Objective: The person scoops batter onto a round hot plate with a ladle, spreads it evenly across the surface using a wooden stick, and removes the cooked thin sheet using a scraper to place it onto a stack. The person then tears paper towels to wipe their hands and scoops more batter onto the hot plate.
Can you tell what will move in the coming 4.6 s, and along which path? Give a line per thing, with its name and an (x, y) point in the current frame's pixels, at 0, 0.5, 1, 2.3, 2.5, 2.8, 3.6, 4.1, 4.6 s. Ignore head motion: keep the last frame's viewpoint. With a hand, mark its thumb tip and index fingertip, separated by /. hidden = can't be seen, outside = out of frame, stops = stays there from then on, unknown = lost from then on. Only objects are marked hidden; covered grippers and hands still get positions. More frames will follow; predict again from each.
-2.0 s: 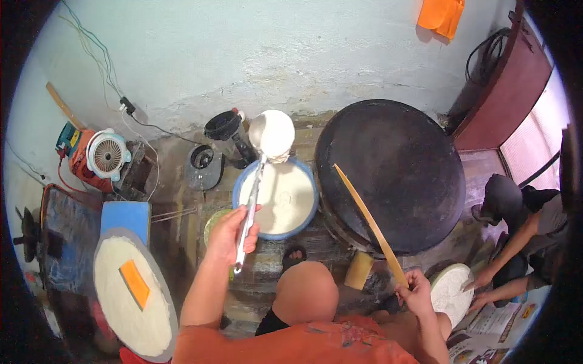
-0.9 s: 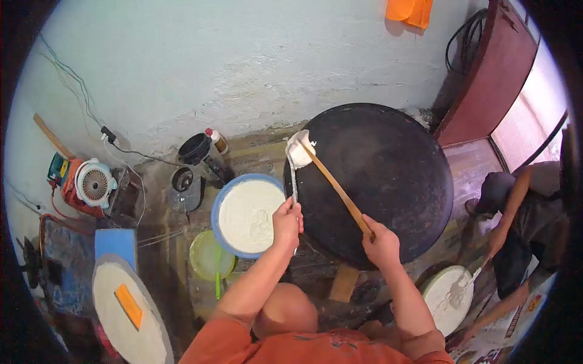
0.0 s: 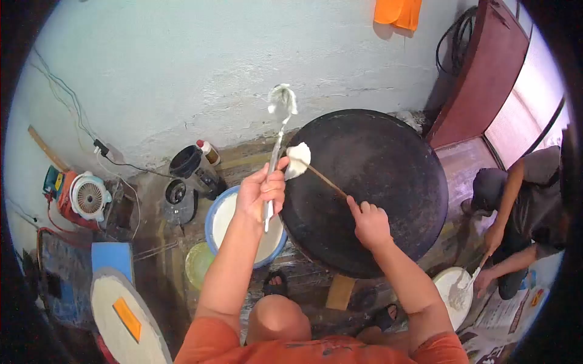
metal ladle: (277, 147) (243, 217) (242, 249) (244, 250) (242, 250) (242, 250) (241, 250) (241, 249) (230, 248)
long wooden spreading stick: (330, 183) (316, 198) (344, 162) (347, 158) (380, 155) (387, 145) (404, 159) (397, 162) (421, 175)
left hand: (270, 165)/(290, 159) (236, 242)/(251, 240) (240, 264)/(249, 262) (244, 263)/(252, 260) (239, 264)/(247, 263) (237, 265)/(245, 263) (238, 264)/(246, 261) (240, 265)/(245, 262) (227, 262)/(236, 260)
right hand: (363, 219)/(355, 198) (348, 230)/(342, 213) (371, 200)/(370, 184) (369, 193)/(372, 176) (387, 191)/(391, 172) (388, 180)/(395, 164) (402, 202)/(413, 185) (394, 205)/(406, 188) (428, 221)/(429, 211)

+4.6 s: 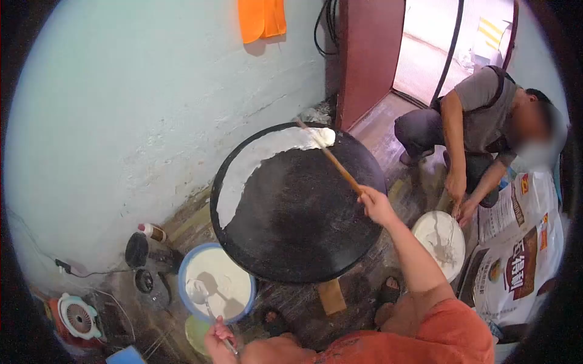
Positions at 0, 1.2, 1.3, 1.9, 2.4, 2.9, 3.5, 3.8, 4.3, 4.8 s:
metal ladle: (210, 310) (213, 314) (213, 314) (211, 313) (211, 314) (210, 315) (209, 318) (210, 319) (209, 322) (203, 325)
long wooden spreading stick: (337, 164) (347, 169) (319, 183) (321, 181) (299, 201) (303, 193) (281, 223) (281, 241) (285, 273) (224, 258)
left hand: (215, 323)/(221, 318) (219, 331)/(228, 326) (219, 331)/(228, 326) (220, 332)/(229, 326) (217, 331)/(227, 325) (218, 332)/(229, 326) (217, 331)/(226, 326) (216, 332)/(227, 327) (217, 336)/(229, 329) (212, 340)/(223, 335)
right hand: (365, 198)/(361, 190) (362, 192)/(359, 186) (338, 200)/(335, 194) (343, 203)/(340, 195) (327, 207)/(321, 201) (334, 209)/(330, 203) (317, 234)/(310, 228) (319, 249)/(313, 241) (328, 295)/(322, 284) (247, 289)/(239, 268)

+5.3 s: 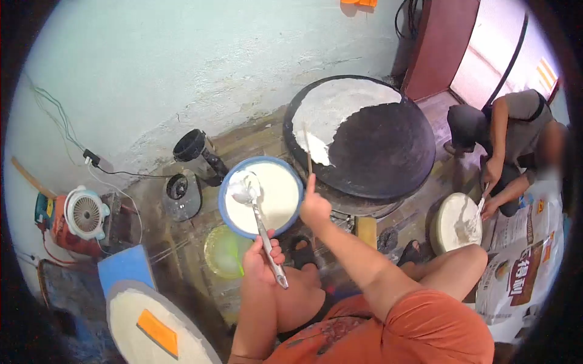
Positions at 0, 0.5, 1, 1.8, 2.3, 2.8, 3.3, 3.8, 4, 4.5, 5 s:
metal ladle: (257, 215) (257, 218) (257, 216) (269, 212) (281, 210) (286, 206) (299, 196) (304, 190) (299, 190) (305, 183) (301, 188)
long wooden spreading stick: (310, 164) (343, 188) (353, 197) (378, 194) (383, 205) (429, 185) (443, 164) (439, 140) (434, 161) (440, 134) (433, 119)
left hand: (259, 234)/(274, 230) (257, 236)/(273, 232) (258, 234)/(273, 230) (269, 228)/(285, 225) (279, 225)/(293, 223) (282, 221)/(297, 220) (295, 215)/(310, 213) (302, 206)/(313, 205) (293, 207)/(309, 205) (302, 202)/(315, 201) (299, 205)/(308, 200)
right hand: (308, 202)/(319, 176) (340, 228)/(354, 200) (350, 238)/(364, 209) (383, 235)/(387, 208) (399, 234)/(398, 217) (443, 213)/(440, 198) (454, 188)/(452, 172) (450, 161)/(446, 147) (451, 175)/(445, 162) (456, 151)/(451, 141) (445, 133)/(438, 123)

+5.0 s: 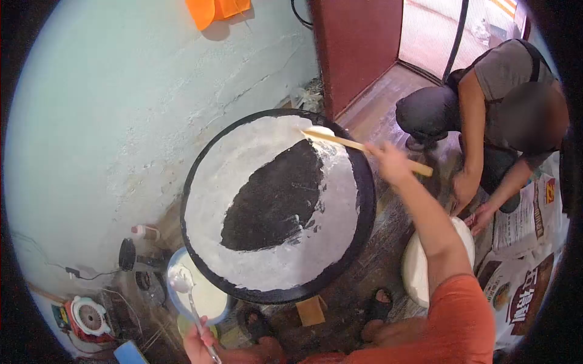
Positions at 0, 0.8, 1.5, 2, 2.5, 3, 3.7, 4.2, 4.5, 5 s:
metal ladle: (193, 308) (189, 312) (186, 319) stops
long wooden spreading stick: (361, 147) (339, 165) (284, 201) (268, 227) (268, 253) (254, 260) (263, 255) (306, 221) (290, 236) (344, 208)
left hand: (195, 325)/(204, 318) (192, 330)/(204, 325) (192, 336)/(203, 333) stops
right hand: (386, 160)/(371, 148) (357, 183)/(352, 175) (300, 223)/(296, 212) (299, 241)/(295, 231) (294, 260)/(287, 250) (292, 285)/(278, 270) (310, 280)/(300, 261) (335, 256)/(330, 237) (325, 268)/(322, 254) (361, 234)/(357, 222)

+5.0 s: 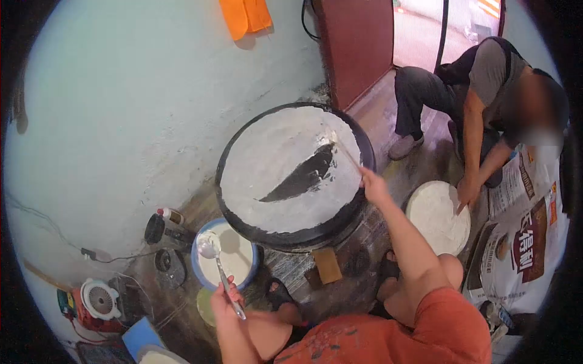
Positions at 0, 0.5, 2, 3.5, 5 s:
long wooden spreading stick: (352, 160) (353, 164) (303, 211) (352, 182) (304, 231)
right hand: (366, 179)/(362, 171) (368, 178)/(364, 172) (330, 235)/(322, 221) (371, 207)/(369, 198) (327, 248)/(325, 239)

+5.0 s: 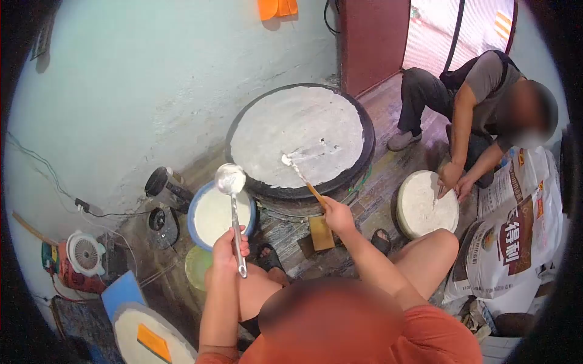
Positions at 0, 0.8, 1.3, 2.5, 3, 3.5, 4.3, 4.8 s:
metal ladle: (234, 209) (266, 190) (214, 188) (223, 241) (224, 241) (223, 241) (220, 236) (217, 233)
long wooden spreading stick: (310, 187) (296, 192) (277, 236) (354, 177) (343, 183) (341, 188) (355, 176) (328, 157)
left hand: (232, 226)/(245, 227) (272, 201)/(277, 205) (206, 206)/(222, 199) (218, 266)/(225, 263) (215, 273)/(222, 270) (211, 279)/(217, 275) (221, 194)/(221, 187) (256, 184)/(260, 180)
right hand: (330, 205)/(328, 197) (312, 209)/(309, 199) (297, 243)/(293, 237) (365, 208)/(363, 197) (363, 213)/(360, 203) (360, 223)/(356, 212) (362, 210)/(366, 191) (344, 185)/(343, 172)

